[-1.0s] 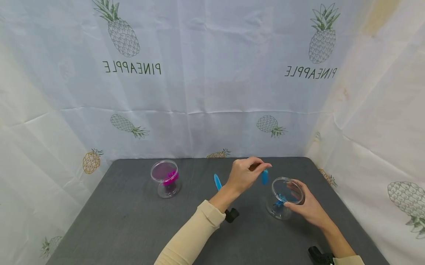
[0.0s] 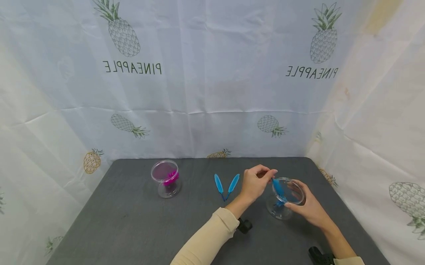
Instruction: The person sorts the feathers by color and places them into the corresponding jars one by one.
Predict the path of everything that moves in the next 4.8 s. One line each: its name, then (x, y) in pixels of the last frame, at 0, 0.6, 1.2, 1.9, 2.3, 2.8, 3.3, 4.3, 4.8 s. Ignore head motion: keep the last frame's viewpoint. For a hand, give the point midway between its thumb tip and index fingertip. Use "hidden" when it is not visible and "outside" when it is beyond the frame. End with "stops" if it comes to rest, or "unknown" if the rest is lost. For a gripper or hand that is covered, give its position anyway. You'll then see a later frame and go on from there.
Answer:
blue feather: (278, 189) (281, 195) (282, 198) hidden hidden hidden hidden hidden hidden
left hand: (276, 174) (284, 183) (273, 181) (252, 182) (247, 186) (242, 192) (240, 193) (244, 192) (245, 190)

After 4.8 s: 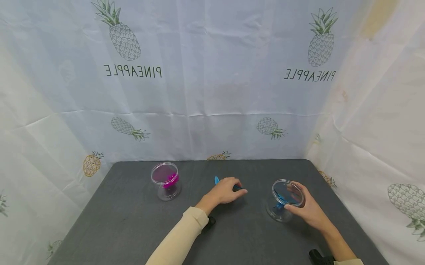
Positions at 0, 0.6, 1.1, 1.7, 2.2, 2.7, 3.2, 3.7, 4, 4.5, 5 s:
blue feather: hidden hidden (245, 187) (260, 177) (272, 175) (280, 191) (281, 196) stops
left hand: (245, 192) (247, 184) (252, 178) (264, 171) (273, 171) (281, 183) (284, 188) (284, 192) (282, 195) (271, 191) (251, 189)

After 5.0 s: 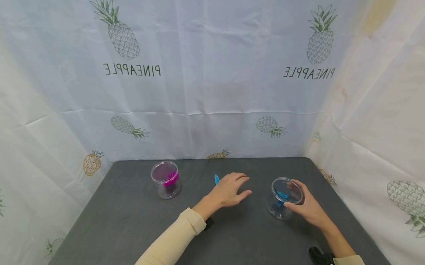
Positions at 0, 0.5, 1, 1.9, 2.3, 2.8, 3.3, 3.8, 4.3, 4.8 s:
blue feather: (217, 180) (219, 184) (220, 187) (222, 188) (225, 188) (229, 188) (235, 188) (247, 183) (260, 180) (270, 177)
left hand: (251, 187) (234, 185) (225, 190) (228, 191) (230, 188) (237, 186) (243, 183) (253, 176) (266, 172) (274, 168)

